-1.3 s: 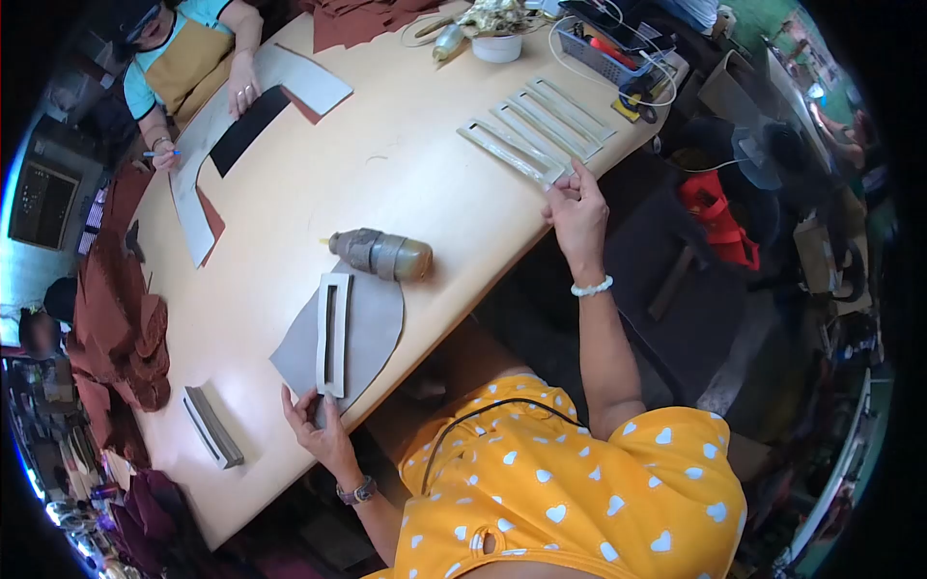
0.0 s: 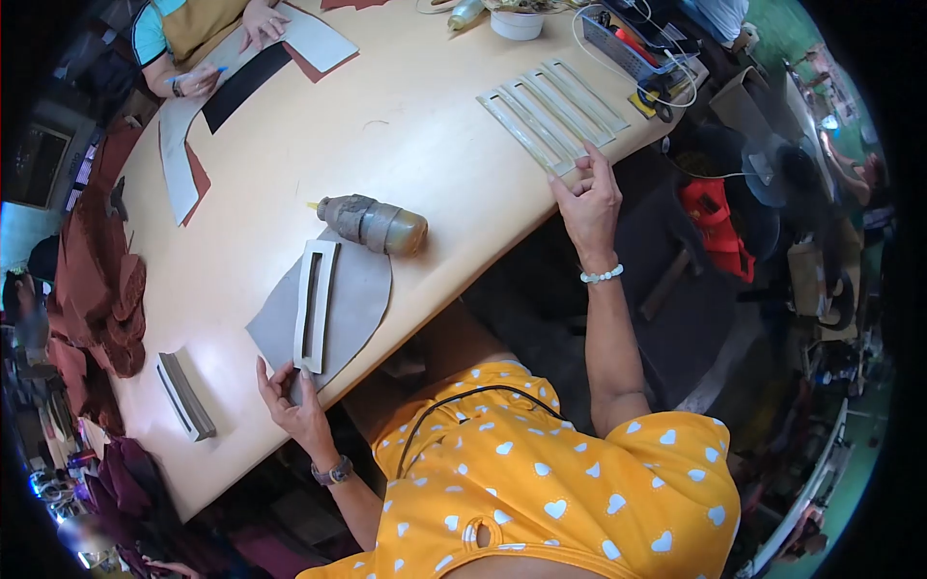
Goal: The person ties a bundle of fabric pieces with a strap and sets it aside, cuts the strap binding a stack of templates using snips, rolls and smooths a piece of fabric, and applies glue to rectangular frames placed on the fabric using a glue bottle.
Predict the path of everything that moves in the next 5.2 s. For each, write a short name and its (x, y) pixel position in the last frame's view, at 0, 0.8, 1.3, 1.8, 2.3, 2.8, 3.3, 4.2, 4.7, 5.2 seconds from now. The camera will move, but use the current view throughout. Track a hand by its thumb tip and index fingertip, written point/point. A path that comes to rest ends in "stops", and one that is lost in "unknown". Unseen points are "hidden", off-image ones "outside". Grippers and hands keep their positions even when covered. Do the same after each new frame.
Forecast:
glue bottle with yellow nozzle: (372, 226) (384, 217) (380, 193) (371, 193) (371, 191) (373, 193) (358, 252) (406, 211) (413, 194) (396, 270)
right hand: (554, 177)/(587, 143) (381, 258)/(400, 191) (369, 217)/(383, 177) (348, 204)/(371, 184) (344, 193)/(373, 179) (345, 192)/(372, 181) (323, 259)/(343, 240) (400, 209)/(403, 196) (405, 194)/(419, 179) (380, 279)/(391, 249)

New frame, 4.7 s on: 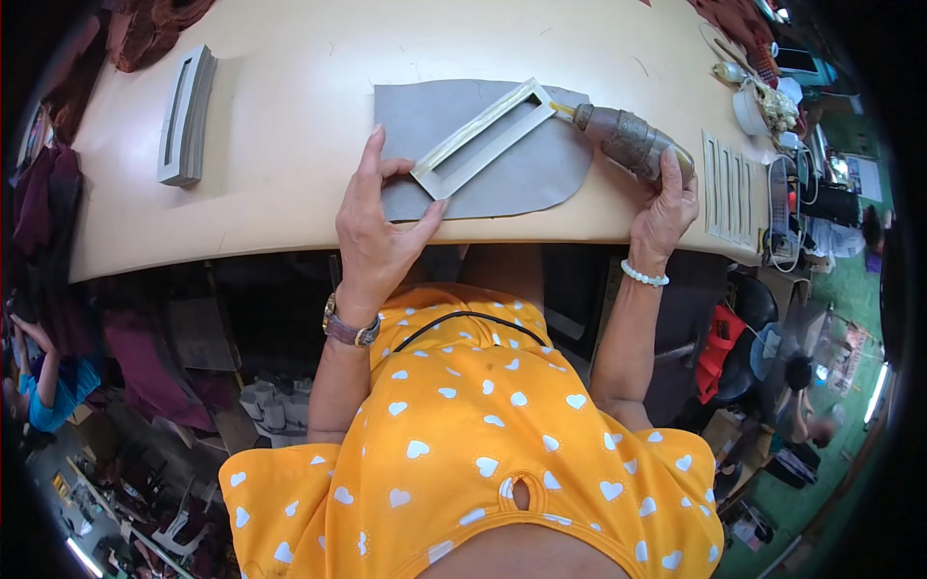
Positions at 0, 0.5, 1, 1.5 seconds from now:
glue bottle with yellow nozzle: (632, 142) (576, 180) (548, 203) (580, 60)
left hand: (435, 202)/(380, 127) (419, 195)/(379, 126) (407, 189)/(376, 127) (419, 195)/(377, 127)
right hand: (667, 152)/(673, 150) (614, 188)/(631, 173) (608, 194)/(599, 174) (594, 82)/(624, 58)

